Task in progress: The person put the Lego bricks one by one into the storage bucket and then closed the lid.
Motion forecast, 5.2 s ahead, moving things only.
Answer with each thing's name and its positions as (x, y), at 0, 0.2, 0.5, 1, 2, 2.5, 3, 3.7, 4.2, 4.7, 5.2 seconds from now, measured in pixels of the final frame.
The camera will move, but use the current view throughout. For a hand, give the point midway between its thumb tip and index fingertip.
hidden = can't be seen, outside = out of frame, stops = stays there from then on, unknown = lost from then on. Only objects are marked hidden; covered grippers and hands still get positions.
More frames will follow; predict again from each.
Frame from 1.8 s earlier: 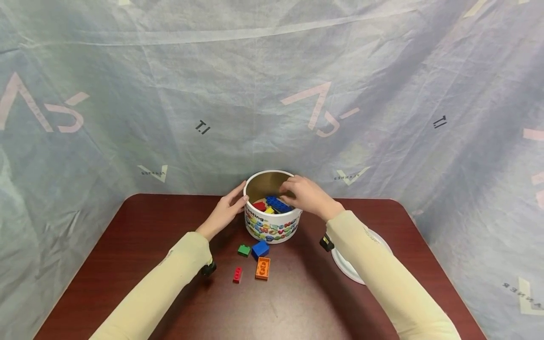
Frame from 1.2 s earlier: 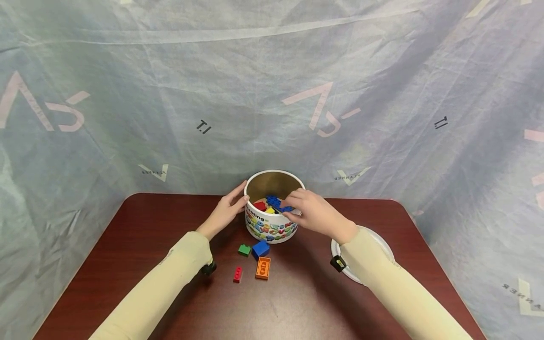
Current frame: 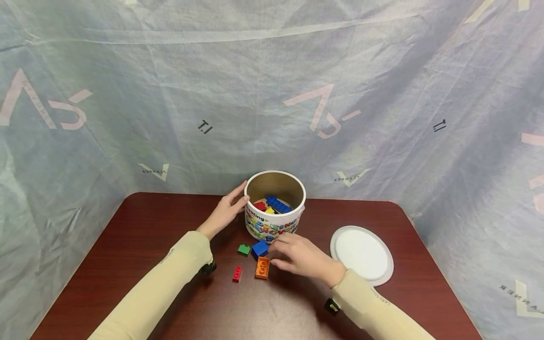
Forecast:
orange Lego brick: (263, 268) (263, 268) (263, 268) (263, 267) (267, 267) (278, 254) (285, 234) (284, 202) (281, 191) stops
right hand: (271, 259) (269, 262) (268, 267) (266, 269) (270, 269) (279, 255) (287, 235) (287, 205) (284, 194) stops

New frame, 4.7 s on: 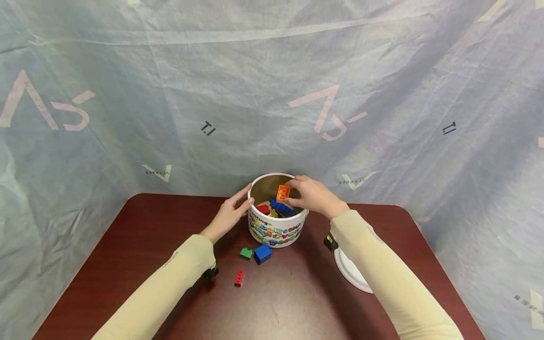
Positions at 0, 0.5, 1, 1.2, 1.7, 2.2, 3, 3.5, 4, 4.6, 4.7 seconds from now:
blue square Lego brick: (263, 253) (263, 253) (263, 253) (263, 253) (263, 253) (263, 253) (263, 253) (262, 254) (267, 259) (273, 261) (275, 262)
right hand: (286, 195) (283, 195) (286, 195) (287, 198) (285, 213) (281, 232) (269, 255) (264, 255) (269, 259) (276, 262) (279, 263)

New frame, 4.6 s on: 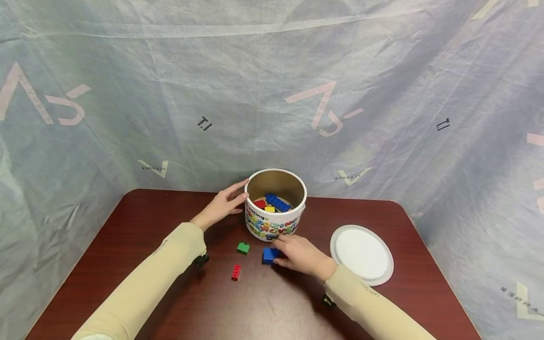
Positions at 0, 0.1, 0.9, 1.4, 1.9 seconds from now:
blue square Lego brick: (270, 256) (272, 257) (279, 245) (285, 212) (285, 190)
right hand: (273, 257) (276, 258) (283, 245) (289, 215) (287, 194)

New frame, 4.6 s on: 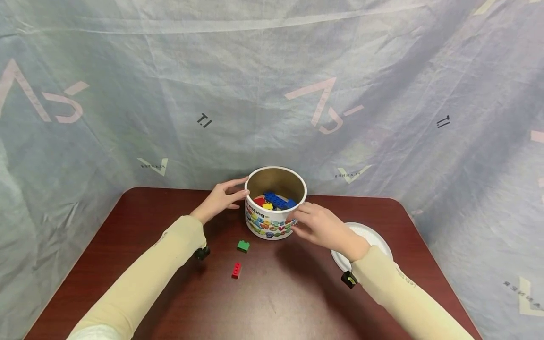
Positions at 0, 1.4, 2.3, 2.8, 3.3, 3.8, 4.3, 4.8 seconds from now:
narrow red Lego brick: (236, 270) (236, 270) (235, 274) (244, 275) (265, 257) (278, 233) (285, 205) (288, 187)
right hand: (290, 226) (256, 278) (236, 277) (245, 278) (266, 261) (277, 236) (283, 209) (286, 190)

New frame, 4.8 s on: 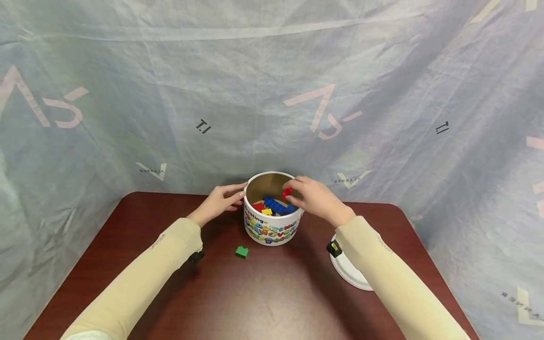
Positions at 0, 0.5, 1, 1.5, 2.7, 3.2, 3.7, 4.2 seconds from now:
narrow red Lego brick: (287, 192) (285, 187) (282, 185) (278, 211) stops
right hand: (285, 195) (284, 189) (281, 188) (284, 185) (280, 225) (270, 245) (258, 259) (248, 255)

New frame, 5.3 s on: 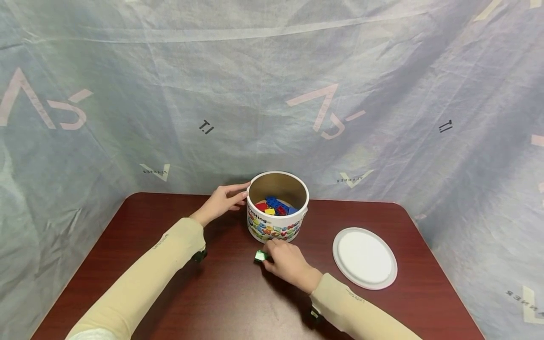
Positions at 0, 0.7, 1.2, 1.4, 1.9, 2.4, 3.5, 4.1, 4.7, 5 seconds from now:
small green Lego brick: (260, 256) (275, 229) (285, 197) (283, 191) (283, 185) (269, 203) stops
left hand: (250, 188) (249, 189) (249, 188) (249, 188) (250, 188) (250, 188) (251, 190) (275, 205) (305, 225) (318, 238)
right hand: (266, 259) (278, 230) (287, 199) (287, 192) (286, 185) (283, 186) (323, 198) (339, 214) (356, 230) (367, 237)

